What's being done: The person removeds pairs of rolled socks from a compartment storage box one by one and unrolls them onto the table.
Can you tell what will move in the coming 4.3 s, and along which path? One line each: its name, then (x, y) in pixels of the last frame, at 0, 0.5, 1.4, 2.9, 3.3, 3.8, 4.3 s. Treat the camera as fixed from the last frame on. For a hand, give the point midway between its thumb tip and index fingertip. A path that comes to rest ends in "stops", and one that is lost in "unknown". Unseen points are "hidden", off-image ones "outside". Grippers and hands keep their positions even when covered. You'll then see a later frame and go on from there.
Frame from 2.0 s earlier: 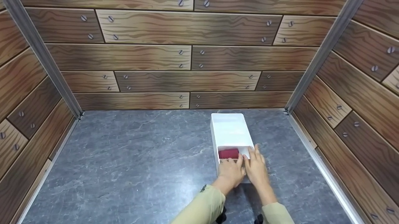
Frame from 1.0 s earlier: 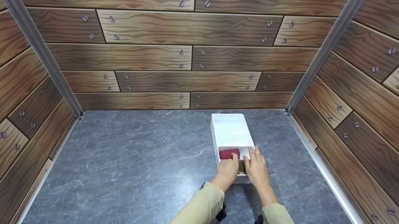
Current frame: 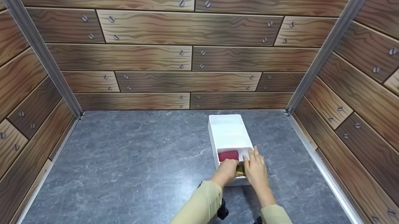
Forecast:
striped beige sock pair: (239, 169) (239, 169) (241, 168) (210, 165) (201, 174) (196, 185) (196, 187)
left hand: (243, 173) (243, 172) (245, 167) (211, 164) (202, 174) (197, 186) (198, 188)
right hand: (251, 154) (251, 154) (253, 152) (217, 165) (209, 174) (202, 185) (202, 187)

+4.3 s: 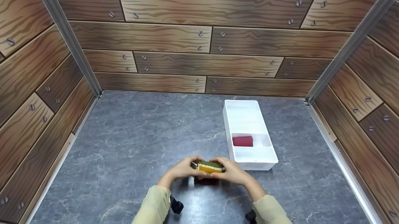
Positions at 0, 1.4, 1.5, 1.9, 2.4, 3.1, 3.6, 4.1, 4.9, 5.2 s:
striped beige sock pair: (209, 168) (208, 171) (208, 171) (207, 174) (207, 175) (207, 177) (206, 178) (206, 178) (206, 181) (208, 182)
left hand: (211, 170) (211, 168) (211, 169) (211, 172) (211, 170) (210, 165) (209, 164) (207, 162) stops

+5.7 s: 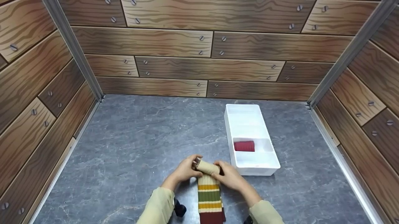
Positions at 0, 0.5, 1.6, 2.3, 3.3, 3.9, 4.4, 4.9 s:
striped beige sock pair: (209, 188) (209, 186) (209, 181) (207, 178) (208, 177) (207, 175) (207, 175) (201, 169)
left hand: (209, 167) (208, 163) (214, 175) (211, 165) (214, 180) (210, 164) (212, 165) (205, 160)
right hand: (218, 170) (219, 163) (219, 152) (218, 149) (214, 151) (217, 164) (211, 196) unknown

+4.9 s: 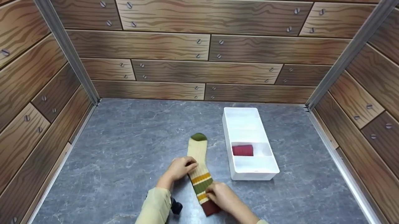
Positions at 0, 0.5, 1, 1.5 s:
striped beige sock pair: (199, 174) (192, 169) (186, 168) (187, 170)
left hand: (203, 165) (191, 165) (184, 172) (187, 180)

